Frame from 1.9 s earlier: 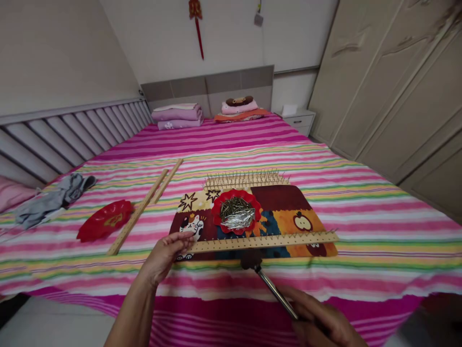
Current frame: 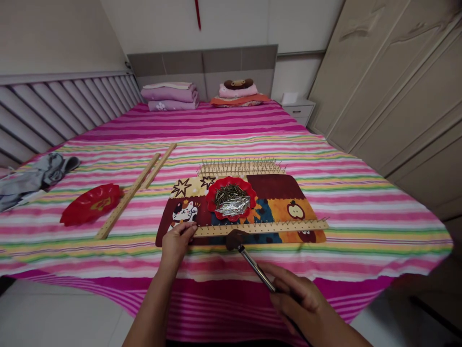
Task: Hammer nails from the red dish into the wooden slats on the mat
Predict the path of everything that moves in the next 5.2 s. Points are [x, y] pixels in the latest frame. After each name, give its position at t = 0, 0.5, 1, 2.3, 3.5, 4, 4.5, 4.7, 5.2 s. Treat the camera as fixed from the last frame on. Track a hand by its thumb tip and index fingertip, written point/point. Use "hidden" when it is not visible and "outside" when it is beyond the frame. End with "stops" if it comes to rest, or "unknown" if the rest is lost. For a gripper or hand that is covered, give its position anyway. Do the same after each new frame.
claw hammer with steel shaft and black grip: [263, 276] [221, 245] [239, 267] [273, 294] [269, 298] [271, 299] [271, 292] [266, 264] [246, 247]
perforated wooden slat with nails: [256, 227] [256, 228] [249, 228] [280, 225] stops
small steel nail: hidden hidden hidden hidden [213, 215] [217, 219] [219, 221] stops
left hand: [196, 226]/[196, 224] [196, 228]/[197, 231] [185, 232]/[181, 226] [221, 206]/[223, 208] [216, 218]/[210, 214] [221, 219]/[214, 218] [220, 223]/[218, 223] stops
right hand: [269, 293]/[252, 264] [218, 247]/[205, 227] [243, 279]/[228, 252] [280, 311]/[260, 288] [279, 314]/[259, 291] [277, 313]/[260, 290] [279, 308]/[260, 280] [266, 270]/[251, 245] [244, 248]/[231, 226]

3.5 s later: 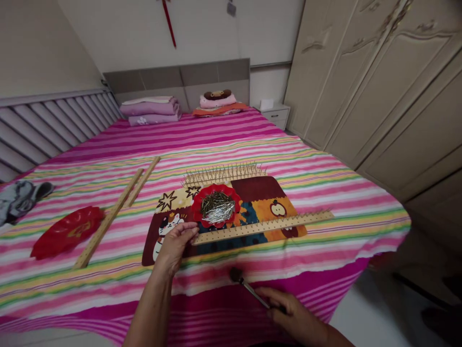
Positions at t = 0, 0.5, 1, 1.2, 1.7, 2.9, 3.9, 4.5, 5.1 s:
claw hammer with steel shaft and black grip: [260, 300] [262, 301] [258, 293] [249, 265] [230, 252] [259, 295] stops
small steel nail: [198, 226] [204, 229] [206, 231] [207, 230] [206, 234] hidden hidden hidden hidden
left hand: [200, 228]/[196, 225] [206, 228]/[201, 228] [207, 232]/[206, 232] [206, 232]/[206, 233] [206, 234]/[206, 235] [213, 219]/[215, 222] [200, 231]/[197, 228] [201, 231]/[198, 232] [202, 234]/[202, 235]
right hand: [269, 314]/[250, 294] [268, 313]/[251, 293] [267, 307]/[247, 282] [249, 272]/[234, 249] [228, 253]/[215, 233] [269, 308]/[249, 288] [267, 304]/[249, 284] [268, 306]/[250, 284] [266, 308]/[247, 284]

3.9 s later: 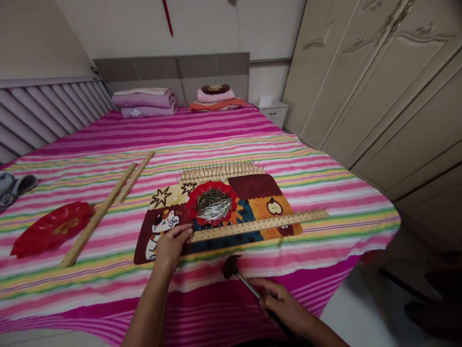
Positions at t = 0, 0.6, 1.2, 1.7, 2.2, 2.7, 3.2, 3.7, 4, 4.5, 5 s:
claw hammer with steel shaft and black grip: [255, 292] [256, 294] [253, 295] [221, 250] [240, 287] [253, 294] stops
small steel nail: hidden hidden hidden hidden hidden hidden hidden hidden [202, 208] [177, 228] [182, 235]
left hand: [194, 229]/[192, 226] [196, 229]/[192, 229] [197, 232]/[197, 233] [196, 233]/[197, 235] [196, 234]/[196, 231] [200, 215]/[205, 216] [201, 216]/[203, 217] [199, 212]/[201, 214] [198, 212]/[201, 213] [176, 233]/[175, 227] [185, 236]/[181, 232]
right hand: [261, 301]/[244, 281] [262, 303]/[244, 282] [261, 306]/[241, 283] [218, 250]/[206, 232] [252, 300]/[226, 278] [265, 309]/[244, 296] [265, 306]/[245, 295] [264, 305]/[244, 293] [263, 304]/[245, 295] [263, 302]/[244, 289] [261, 302]/[244, 287]

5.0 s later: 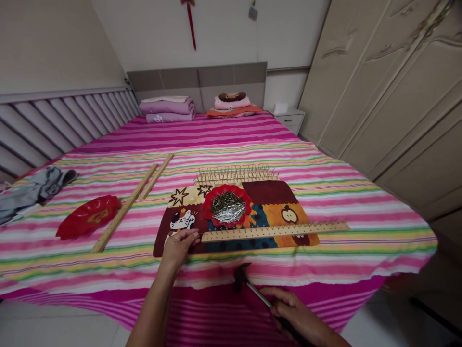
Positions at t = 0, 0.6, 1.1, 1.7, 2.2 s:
claw hammer with steel shaft and black grip: [264, 300] [265, 298] [265, 299] [255, 291] [231, 255]
small steel nail: [199, 232] [203, 230] [206, 227] [208, 232] [208, 233]
left hand: [201, 234]/[198, 230] [201, 231]/[203, 231] [204, 229]/[207, 229] [207, 233]/[207, 233] [206, 233]/[207, 235]
right hand: [275, 310]/[256, 292] [275, 310]/[256, 293] [274, 309]/[256, 293] [265, 304]/[246, 280] [225, 254]/[213, 235]

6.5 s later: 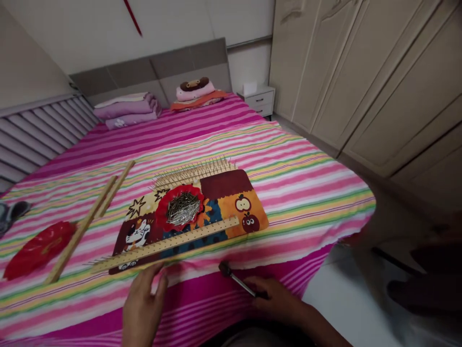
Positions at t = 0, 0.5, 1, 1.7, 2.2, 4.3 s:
perforated wooden slat with nails: [170, 243] [170, 243] [170, 243] [171, 243] [158, 245] [155, 245]
red scalloped dish of nails: [181, 208] [181, 208] [191, 199] stops
left hand: [158, 275]/[157, 265] [164, 218]/[157, 216] [176, 204]/[168, 201] [200, 230]/[204, 229] [191, 231]/[194, 233] [221, 223]/[222, 222]
right hand: [257, 304]/[239, 288] [261, 302]/[241, 286] [261, 300]/[240, 278] stops

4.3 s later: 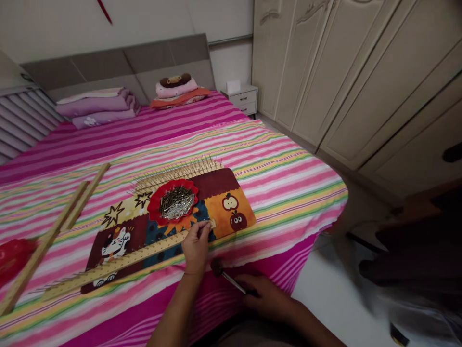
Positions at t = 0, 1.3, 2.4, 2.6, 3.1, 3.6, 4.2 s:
claw hammer with steel shaft and black grip: hidden [246, 256] [254, 273] stops
small steel nail: hidden hidden hidden hidden [174, 203] [197, 227] [206, 227]
left hand: [208, 225]/[209, 224] [211, 227]/[214, 224] [181, 203]/[179, 204] [180, 203]/[175, 202] [175, 207]/[174, 203] [199, 228]/[196, 227] [205, 227]/[204, 226]

